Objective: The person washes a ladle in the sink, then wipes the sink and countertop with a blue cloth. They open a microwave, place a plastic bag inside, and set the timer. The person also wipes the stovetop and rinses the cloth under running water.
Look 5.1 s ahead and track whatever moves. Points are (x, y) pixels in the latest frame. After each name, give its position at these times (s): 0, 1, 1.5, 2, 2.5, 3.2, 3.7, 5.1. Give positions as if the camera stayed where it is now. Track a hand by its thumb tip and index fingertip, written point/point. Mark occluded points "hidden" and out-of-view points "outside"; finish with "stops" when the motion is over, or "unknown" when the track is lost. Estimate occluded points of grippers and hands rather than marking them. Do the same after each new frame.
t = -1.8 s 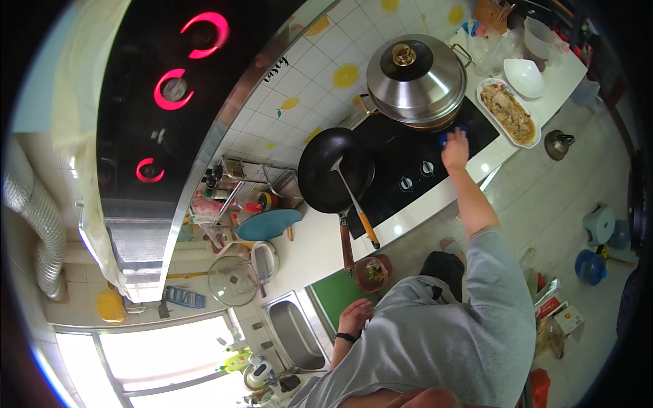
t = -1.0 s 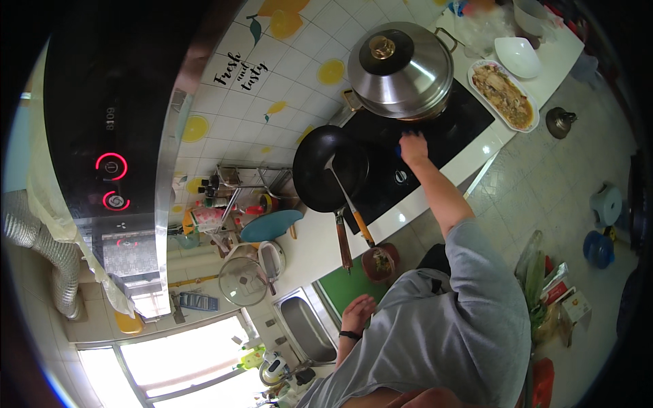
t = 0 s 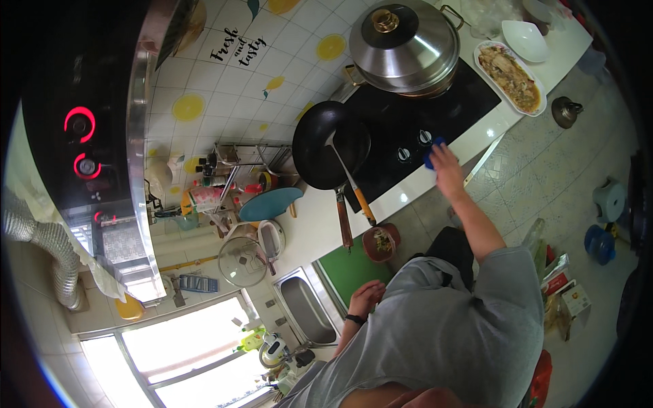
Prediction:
blue cloth: (434, 153) (357, 193) (359, 195) (471, 132) (408, 188) (345, 222) (315, 248) (309, 304)
left hand: (373, 287)/(377, 281) (351, 295)/(355, 288) (358, 293)/(363, 287) (368, 290)/(373, 285) (373, 298)/(375, 291) (338, 318)/(338, 312) (328, 328)/(329, 323) (305, 342)/(303, 341)
right hand: (439, 168)/(431, 156) (365, 184)/(365, 172) (364, 188)/(364, 184) (476, 144)/(473, 126) (413, 202)/(405, 190) (352, 228)/(341, 222) (320, 248)/(313, 249) (306, 307)/(306, 302)

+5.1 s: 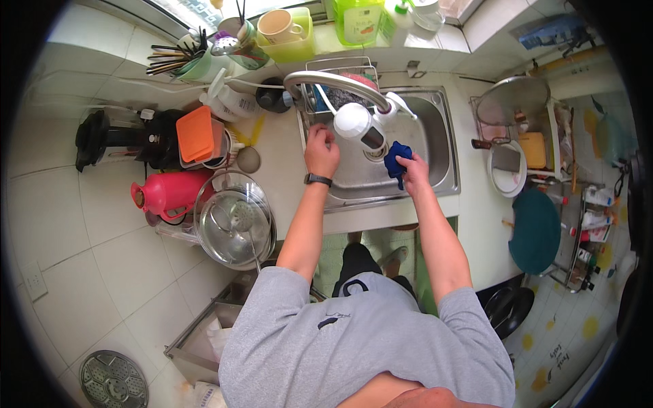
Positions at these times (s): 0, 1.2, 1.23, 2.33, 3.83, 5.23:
blue cloth: (398, 161) (402, 137) (401, 138) (402, 152) hidden (409, 174)
left hand: (332, 142)/(332, 135) (381, 119)/(391, 116) (381, 119)/(390, 116) (385, 142)/(390, 140) (409, 161)/(407, 153) (402, 177)/(414, 166)
right hand: (396, 157)/(399, 150) (404, 145)/(406, 142) (403, 147)/(405, 143) (403, 139)/(405, 130) (403, 138)/(400, 140) (404, 164)/(400, 154)

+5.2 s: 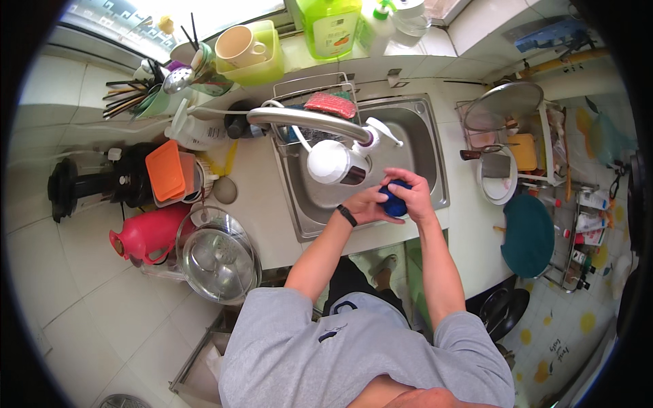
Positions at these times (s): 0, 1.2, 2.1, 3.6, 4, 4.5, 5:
blue cloth: (395, 198) (389, 187) (389, 200) (269, 280) (300, 89) (311, 137) (307, 137)
left hand: (387, 202)/(401, 187) (386, 194)/(382, 191) (376, 198)/(376, 189) (222, 282)/(230, 281) (232, 78)/(237, 51) (256, 142)/(259, 128) (296, 157)/(295, 148)
right hand: (389, 188)/(384, 177) (392, 165)/(388, 168) (410, 195)/(404, 189) (350, 255)/(342, 237) (382, 41)/(384, 30) (388, 173)/(384, 167) (375, 176)/(369, 171)

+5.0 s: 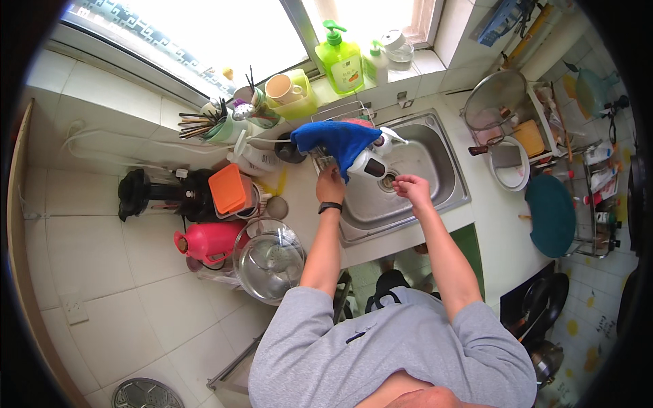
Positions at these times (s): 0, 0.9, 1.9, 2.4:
left hand: (336, 173)/(335, 167) (394, 151)/(405, 149) (391, 158)/(392, 151) (381, 159)/(386, 146)
right hand: (401, 181)/(396, 178) (391, 156)/(391, 155) (397, 161)/(401, 161) (403, 158)/(401, 149)

